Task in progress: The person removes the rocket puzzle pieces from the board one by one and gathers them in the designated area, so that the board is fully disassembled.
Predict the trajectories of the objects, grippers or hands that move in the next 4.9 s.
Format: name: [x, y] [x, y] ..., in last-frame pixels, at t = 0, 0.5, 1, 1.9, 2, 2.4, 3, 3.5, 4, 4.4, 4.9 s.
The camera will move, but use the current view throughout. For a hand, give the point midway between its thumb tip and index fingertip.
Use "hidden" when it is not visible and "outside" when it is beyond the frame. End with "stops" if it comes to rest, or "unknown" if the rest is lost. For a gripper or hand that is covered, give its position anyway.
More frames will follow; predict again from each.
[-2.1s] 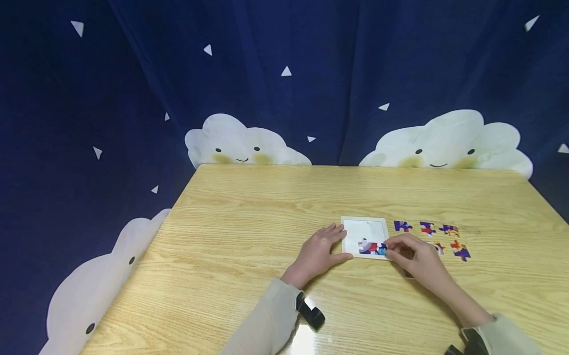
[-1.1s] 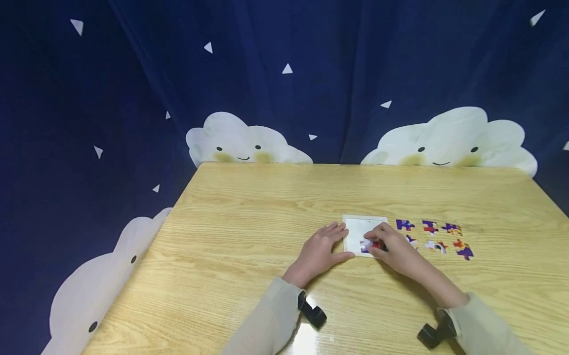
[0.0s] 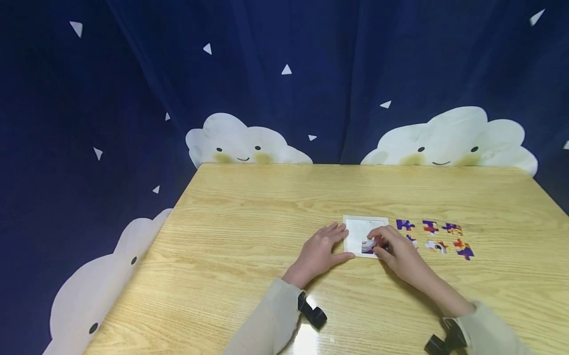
white and purple puzzle piece: [368, 247] [370, 245] [376, 247] [403, 254] [406, 255] [422, 259] [440, 265] [446, 268] stops
right hand: [372, 243] [375, 239] [382, 241] [408, 248] [412, 249] [428, 254] [444, 258] stops

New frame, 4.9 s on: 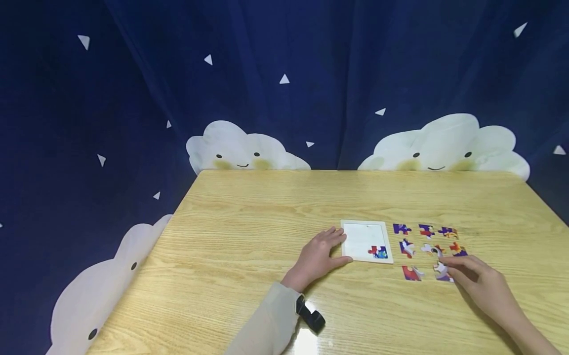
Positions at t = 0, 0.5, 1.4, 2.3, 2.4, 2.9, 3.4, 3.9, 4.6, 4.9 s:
red and blue puzzle piece: [380, 252] [380, 252] [380, 252] [378, 252] [378, 251] [379, 251] [379, 253] [381, 251] [404, 257] [415, 259]
right hand: [444, 264] [445, 263] [405, 256] [378, 250] [378, 251] [377, 251] [384, 250] [385, 246] [407, 252] [419, 255]

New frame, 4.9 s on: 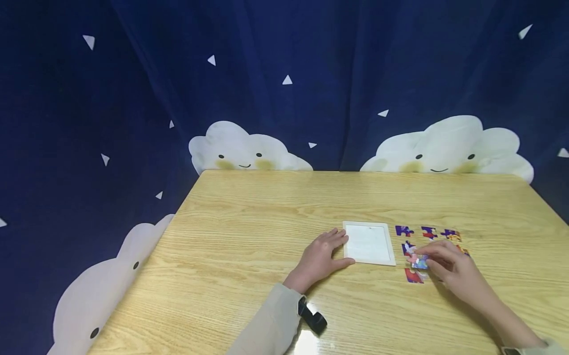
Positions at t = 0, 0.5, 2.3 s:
red and blue puzzle piece: [418, 261] [440, 268] hidden
right hand: [422, 258] [444, 263] unknown

